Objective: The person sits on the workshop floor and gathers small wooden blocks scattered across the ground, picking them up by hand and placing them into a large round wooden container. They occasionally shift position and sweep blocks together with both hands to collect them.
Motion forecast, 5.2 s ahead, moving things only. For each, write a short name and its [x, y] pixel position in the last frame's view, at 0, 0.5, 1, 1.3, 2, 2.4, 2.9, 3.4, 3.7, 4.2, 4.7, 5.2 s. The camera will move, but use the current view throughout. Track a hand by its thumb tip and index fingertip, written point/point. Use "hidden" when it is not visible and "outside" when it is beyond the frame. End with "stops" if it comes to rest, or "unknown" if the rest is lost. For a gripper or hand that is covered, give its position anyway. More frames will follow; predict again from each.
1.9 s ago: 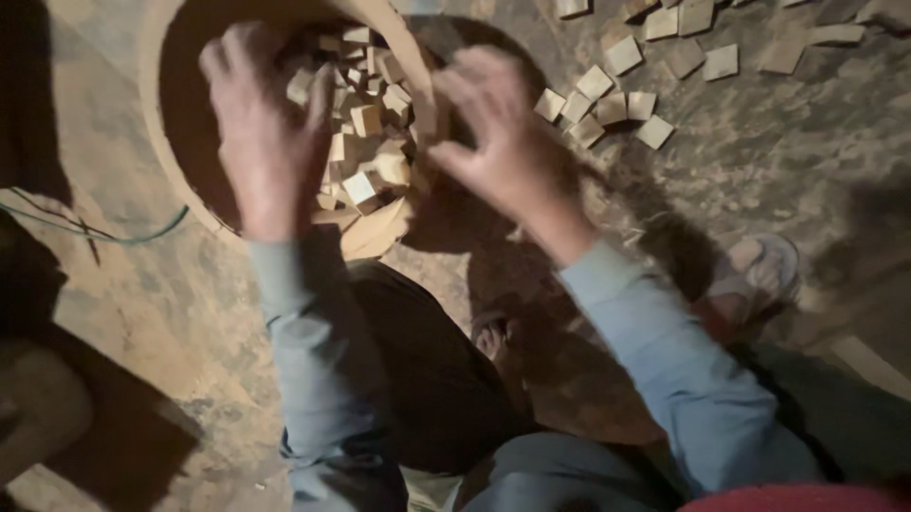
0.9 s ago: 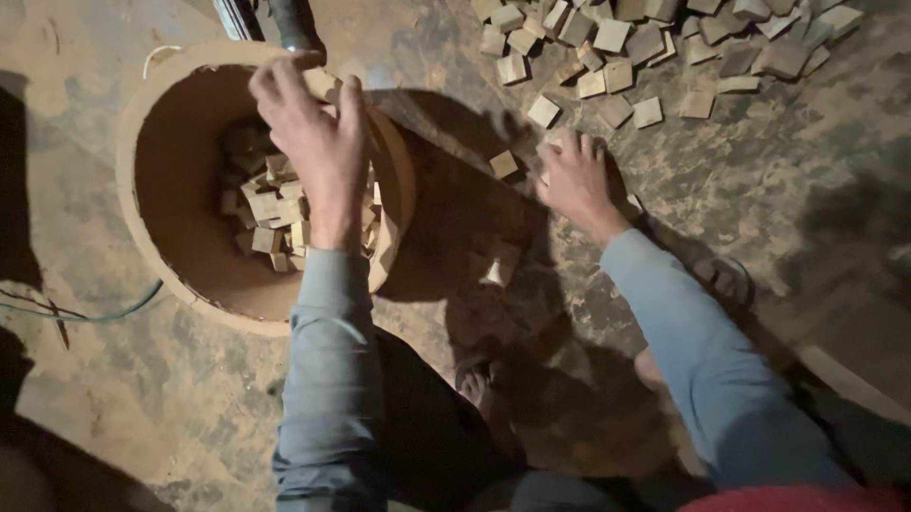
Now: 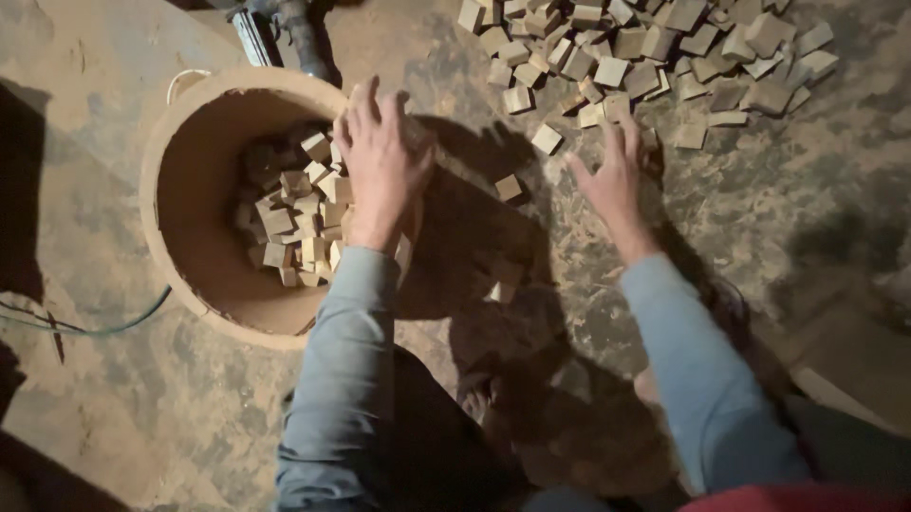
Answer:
handful of wooden blocks: hidden hidden hidden hidden hidden hidden [573, 245] [555, 197] [573, 193] [375, 202] hidden hidden
left hand: [426, 134]/[397, 92] [435, 139]/[405, 102] [426, 120]/[407, 94] [426, 115]/[406, 96] [423, 129]/[401, 101] [422, 121]/[404, 101] unknown
right hand: [561, 153]/[595, 109] [501, 60]/outside [547, 173]/[542, 136] [568, 90]/[593, 32] [582, 197]/[603, 146] [606, 204]/[631, 166] [556, 273]/[594, 217] [541, 223]/[534, 194] [556, 203]/[565, 176] [391, 212]/[402, 168] [491, 141]/[482, 80] [572, 209]/[592, 155]

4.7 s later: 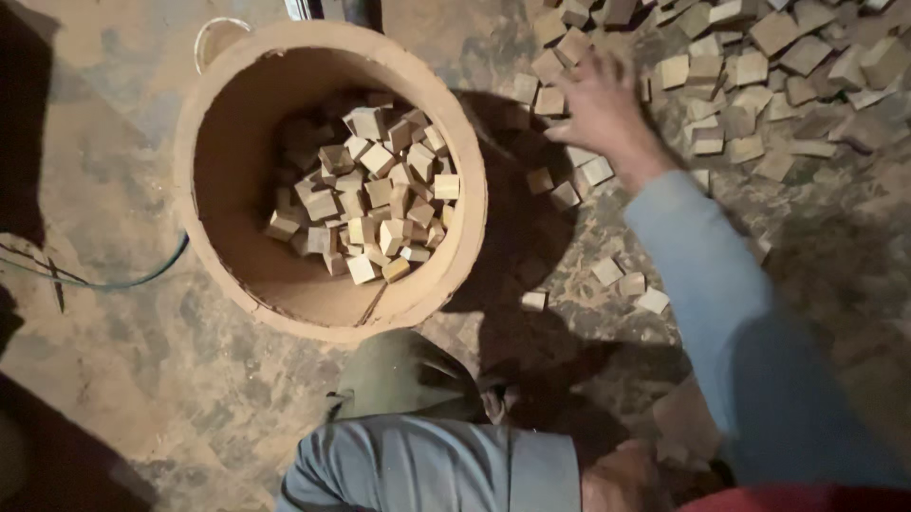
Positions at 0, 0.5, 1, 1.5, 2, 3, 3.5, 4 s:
handful of wooden blocks: hidden [633, 173] [595, 178] [629, 175] [582, 186] hidden hidden hidden
handful of wooden blocks: hidden hidden hidden hidden hidden [542, 218] [603, 242] [598, 230]
left hand: [702, 487]/[700, 471] outside/[671, 495] [661, 490]/[653, 473] [656, 480]/[647, 462] [660, 481]/[649, 461] [669, 475]/[656, 456] [653, 480]/[641, 460] [658, 466]/[655, 445]
right hand: [550, 140]/[552, 71] [626, 225]/[661, 172] [573, 212]/[571, 166] [634, 195]/[617, 172] [557, 210]/[578, 180] [508, 224]/[500, 189] [599, 287]/[625, 220] [574, 261]/[579, 205]

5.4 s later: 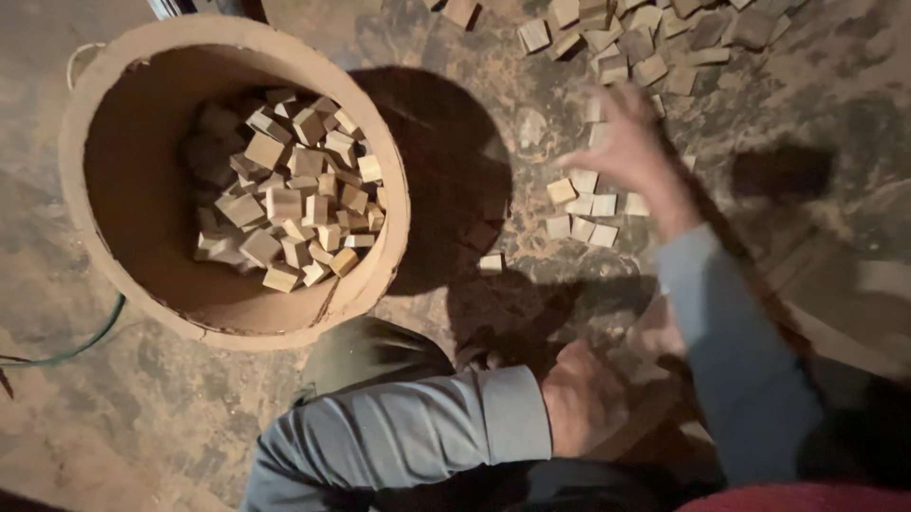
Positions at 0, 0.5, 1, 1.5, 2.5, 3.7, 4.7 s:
handful of wooden blocks: [626, 117] [597, 128] [584, 104] [294, 173] hidden hidden hidden
handful of wooden blocks: hidden hidden [574, 198] [574, 198] [555, 157] [296, 171] hidden
left hand: [606, 393]/[595, 388] [615, 399]/[613, 390] [617, 355]/[597, 340] [621, 411]/[649, 381] [622, 406]/[635, 387] [622, 396]/[622, 381] [612, 400]/[623, 389]
right hand: [556, 171]/[584, 85] [557, 159]/[571, 103] [541, 141]/[570, 81] [561, 206]/[567, 109] [564, 190]/[529, 157] [463, 182]/[441, 89] [495, 271]/[480, 264]

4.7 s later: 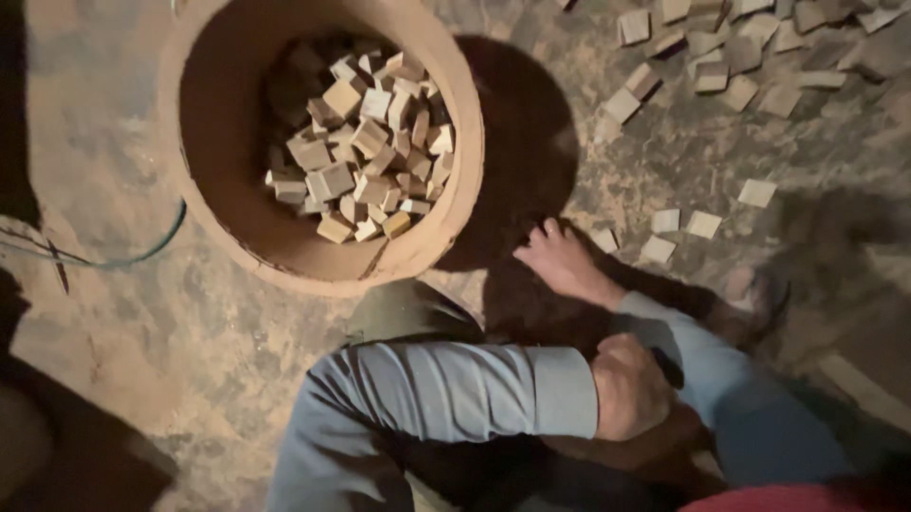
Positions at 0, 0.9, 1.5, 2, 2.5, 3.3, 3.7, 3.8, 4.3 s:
handful of wooden blocks: [626, 100] [636, 93] [535, 117] hidden hidden hidden hidden hidden hidden
handful of wooden blocks: [676, 232] [676, 232] [676, 232] [676, 232] [655, 220] [478, 136] hidden hidden hidden
left hand: [635, 412]/[647, 403] [625, 414]/[632, 408] [649, 415]/[651, 397] [612, 424]/[620, 410] [611, 404]/[617, 396] [614, 403]/[652, 398] [645, 375]/[644, 370] [628, 389]/[631, 382] [635, 332]/[628, 323]
right hand: [539, 263]/[524, 253] [600, 121]/[627, 66] [534, 175]/[552, 92] [688, 220]/[755, 158] [628, 250]/[638, 196] [478, 220]/[498, 119] [599, 264]/[591, 232] [597, 255]/[593, 220] [515, 161]/[501, 61]

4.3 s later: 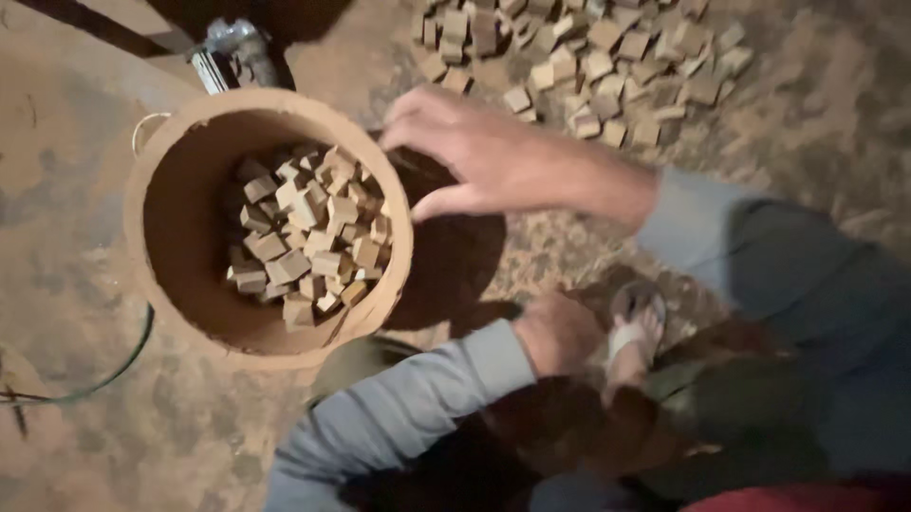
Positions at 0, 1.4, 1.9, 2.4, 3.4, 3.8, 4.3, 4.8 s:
large round tan container: [268, 228] [280, 213] [295, 216] [288, 212] [300, 201] [286, 213] [286, 209] [284, 221]
thin pale scrap: hidden hidden hidden hidden hidden [825, 76] [804, 135] [779, 133]
left hand: [583, 345]/[577, 339] [401, 222]/[386, 178] [405, 215]/[395, 181] [402, 218]/[390, 182] [418, 196]/[404, 174] [413, 208]/[400, 173] [397, 213]/[387, 175] [485, 265]/[484, 213]
right hand: [429, 214]/[400, 143] [570, 236]/[551, 194] [679, 119]/[716, 66] [592, 188]/[602, 147] [641, 181]/[664, 125] [815, 94]/[810, 86] [760, 149]/[786, 133] [584, 262]/[586, 196]

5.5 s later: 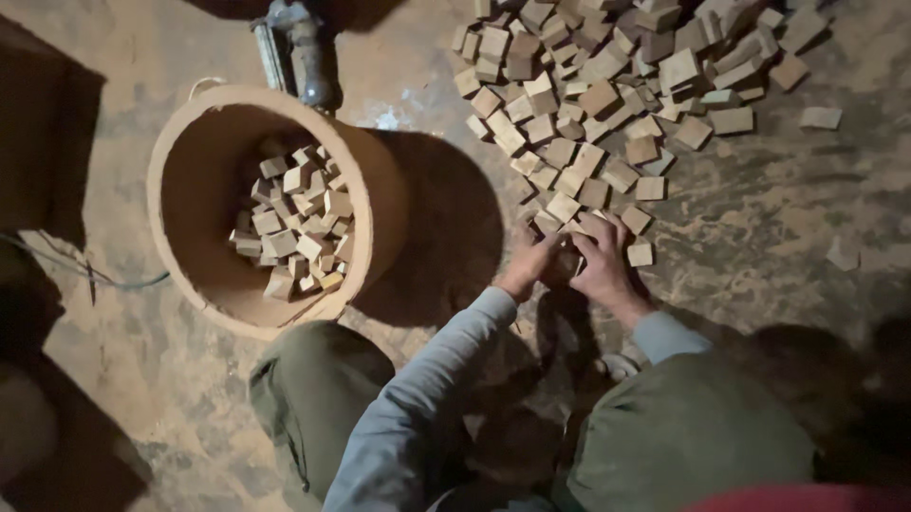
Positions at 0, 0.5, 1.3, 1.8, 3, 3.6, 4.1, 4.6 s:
double handful of wooden blocks: [567, 245] [463, 206] hidden hidden hidden hidden hidden hidden
double handful of wooden blocks: hidden hidden [637, 26] [592, 101] [452, 173] [306, 219] stops
double handful of wooden blocks: hidden hidden hidden hidden [555, 261] [555, 261] [568, 201] [554, 183]
left hand: [564, 226]/[539, 203] [423, 194]/[453, 182] outside [560, 65]/[528, 34] [387, 181]/[376, 156] [477, 205]/[452, 184] [537, 208]/[512, 180] [555, 183]/[531, 162]
right hand: [562, 262]/[565, 228] [452, 248]/[441, 184] outside [621, 42]/[650, 0] [436, 148]/[408, 140] [716, 179]/[719, 140] [609, 209]/[634, 176] [585, 187]/[580, 170]

